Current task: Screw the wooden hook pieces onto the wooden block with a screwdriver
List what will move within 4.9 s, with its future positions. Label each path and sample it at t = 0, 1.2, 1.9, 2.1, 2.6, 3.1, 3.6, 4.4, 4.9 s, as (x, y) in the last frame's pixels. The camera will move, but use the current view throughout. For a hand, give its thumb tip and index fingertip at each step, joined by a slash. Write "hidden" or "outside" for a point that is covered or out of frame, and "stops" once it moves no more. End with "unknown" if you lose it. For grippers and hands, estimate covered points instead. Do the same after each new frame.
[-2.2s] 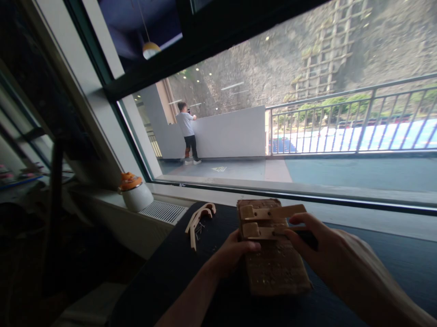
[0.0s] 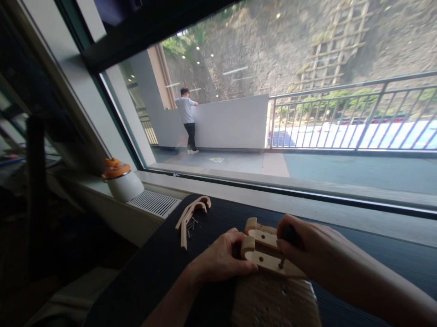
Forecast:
black-handled screwdriver: (287, 240) (289, 245) (289, 247) (287, 246) (291, 251) (295, 248) (292, 248) (291, 246) (288, 243)
right hand: (278, 238)/(286, 245) (286, 231)/(272, 220) (285, 232)/(271, 220) (282, 229)/(273, 224) (287, 231)/(293, 247) (290, 224)/(301, 239) (288, 232)/(284, 241) (283, 240)/(284, 242) (282, 228)/(293, 238)

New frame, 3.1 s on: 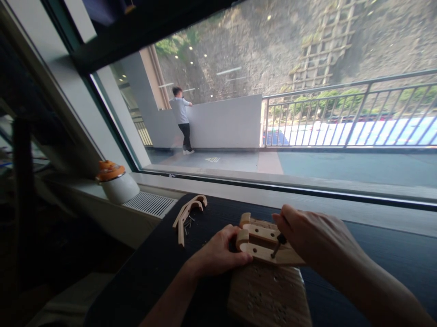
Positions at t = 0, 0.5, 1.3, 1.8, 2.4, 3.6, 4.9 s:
right hand: (278, 216)/(287, 229) (275, 222)/(273, 230) (271, 229)/(272, 231) (270, 220)/(281, 228) (273, 223)/(275, 224) (273, 218)/(278, 227) (277, 220)/(286, 227)

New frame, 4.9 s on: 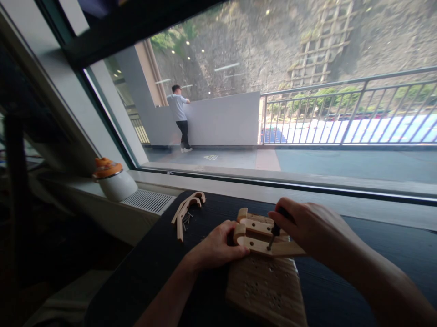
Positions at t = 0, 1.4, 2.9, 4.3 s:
right hand: (273, 213)/(281, 220) (266, 219)/(257, 213) (276, 227)/(268, 220) (265, 219)/(277, 225)

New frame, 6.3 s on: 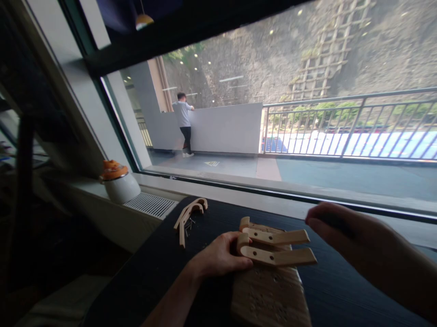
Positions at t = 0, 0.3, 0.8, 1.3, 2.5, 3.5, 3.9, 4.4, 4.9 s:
black-handled screwdriver: hidden (289, 228) (282, 232) (279, 239) (282, 241) (279, 239) (282, 238) (278, 242) (283, 239)

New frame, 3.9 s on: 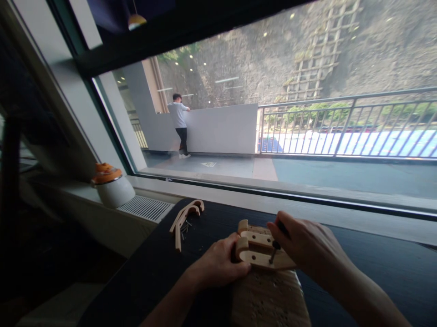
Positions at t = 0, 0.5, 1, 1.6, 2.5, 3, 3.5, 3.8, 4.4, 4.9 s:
left hand: (247, 267)/(250, 248) (247, 267)/(250, 248) (247, 267)/(250, 248) (247, 271)/(247, 250) (287, 255)/(278, 255) (285, 259)/(280, 259) (285, 258)/(279, 260) (285, 256)/(280, 257) (278, 253)/(276, 252) (283, 256)/(281, 257)
right hand: (271, 224)/(280, 234) (271, 231)/(261, 226) (281, 235)/(265, 216) (278, 231)/(265, 226) (282, 228)/(283, 232) (274, 234)/(278, 235) (277, 229)/(281, 231) (280, 230)/(272, 226) (275, 227)/(273, 226) (279, 229)/(278, 230)

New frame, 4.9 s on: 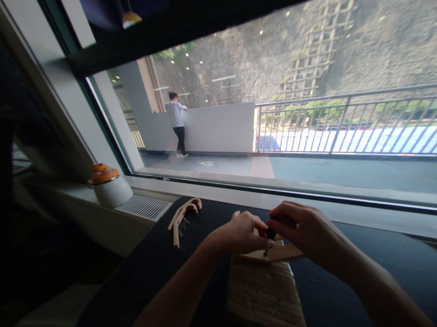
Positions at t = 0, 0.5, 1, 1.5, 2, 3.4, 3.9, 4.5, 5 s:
wooden block with attached hooks: (264, 272) (263, 271) (263, 272) (267, 278) (283, 289) (222, 212) (224, 214) (223, 210) (229, 215)
black-handled screwdriver: (271, 233) (271, 232) (275, 233) (281, 242) (302, 257) (257, 219) (254, 218) (254, 219) (264, 223)
left hand: (274, 246)/(272, 247) (271, 247)/(269, 249) (248, 210)/(249, 206) (239, 212)/(244, 235) (255, 237)/(256, 240) (223, 212)/(218, 203) (226, 214)/(219, 203) stops
right hand: (270, 221)/(270, 223) (270, 221)/(272, 222) (277, 224)/(270, 224) (288, 237)/(282, 246) (309, 250)/(305, 266) (254, 218)/(249, 216) (258, 220)/(249, 217) (257, 221)/(247, 218) (259, 221)/(254, 221)

